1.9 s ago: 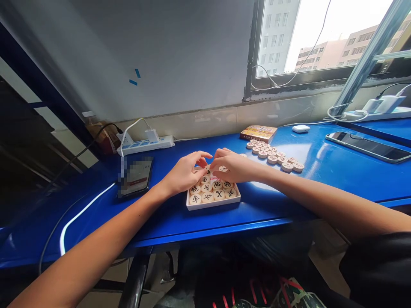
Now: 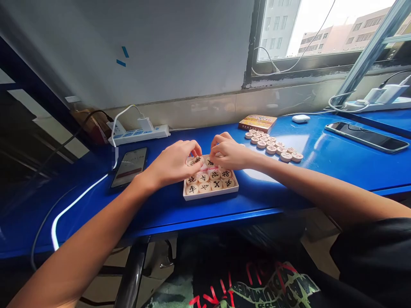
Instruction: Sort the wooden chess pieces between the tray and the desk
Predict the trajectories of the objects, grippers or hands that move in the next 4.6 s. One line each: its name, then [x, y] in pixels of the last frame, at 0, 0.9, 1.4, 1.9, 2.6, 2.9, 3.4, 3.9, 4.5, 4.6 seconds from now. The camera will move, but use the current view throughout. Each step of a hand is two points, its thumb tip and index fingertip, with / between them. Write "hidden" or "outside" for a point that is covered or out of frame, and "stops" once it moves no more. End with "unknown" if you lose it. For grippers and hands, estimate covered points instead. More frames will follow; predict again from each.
round wooden chess piece with black character: [209, 163] [208, 160] [207, 158] [206, 156] [213, 146] [211, 148] [207, 146] [205, 150] [207, 146] [208, 148]
left hand: [203, 165]/[200, 159] [216, 185]/[216, 189] [215, 185]/[222, 183] [215, 184]/[219, 184] [201, 170]/[208, 171] [201, 171]/[207, 172] [203, 158]/[203, 158] [206, 152]/[204, 154] [209, 151]/[208, 151] [210, 152]/[207, 153]
right hand: [213, 158]/[215, 167] [211, 161]/[212, 167] [209, 156]/[210, 161] [208, 151]/[211, 155] [213, 144]/[216, 147] [211, 147]/[214, 149] [208, 147]/[210, 148] [206, 148]/[207, 152] [212, 153]/[209, 149] [212, 154]/[209, 150]

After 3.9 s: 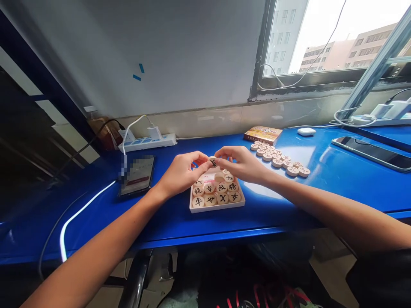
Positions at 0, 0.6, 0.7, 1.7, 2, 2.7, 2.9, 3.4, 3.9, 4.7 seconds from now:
round wooden chess piece with black character: [213, 161] [215, 158] [216, 159] [247, 160] [247, 160] hidden hidden hidden hidden hidden
round wooden chess piece with black character: hidden [218, 178] [218, 178] [219, 178] [216, 173] [216, 165] [216, 164] [212, 166] [216, 161] hidden
left hand: [214, 164]/[212, 165] [218, 164]/[216, 163] [218, 165]/[215, 165] [218, 178]/[218, 175] [216, 176]/[214, 174] [214, 168]/[212, 163] [204, 167]/[204, 156] [209, 178]/[202, 166] [205, 167]/[198, 163] [217, 180]/[212, 171]
right hand: [215, 161]/[215, 164] [220, 166]/[217, 162] [221, 166]/[217, 162] [248, 153]/[244, 146] [258, 162]/[252, 151] [217, 169]/[220, 170] [215, 166]/[222, 170] [212, 169]/[222, 174] [214, 165]/[223, 170] [216, 174]/[222, 179]

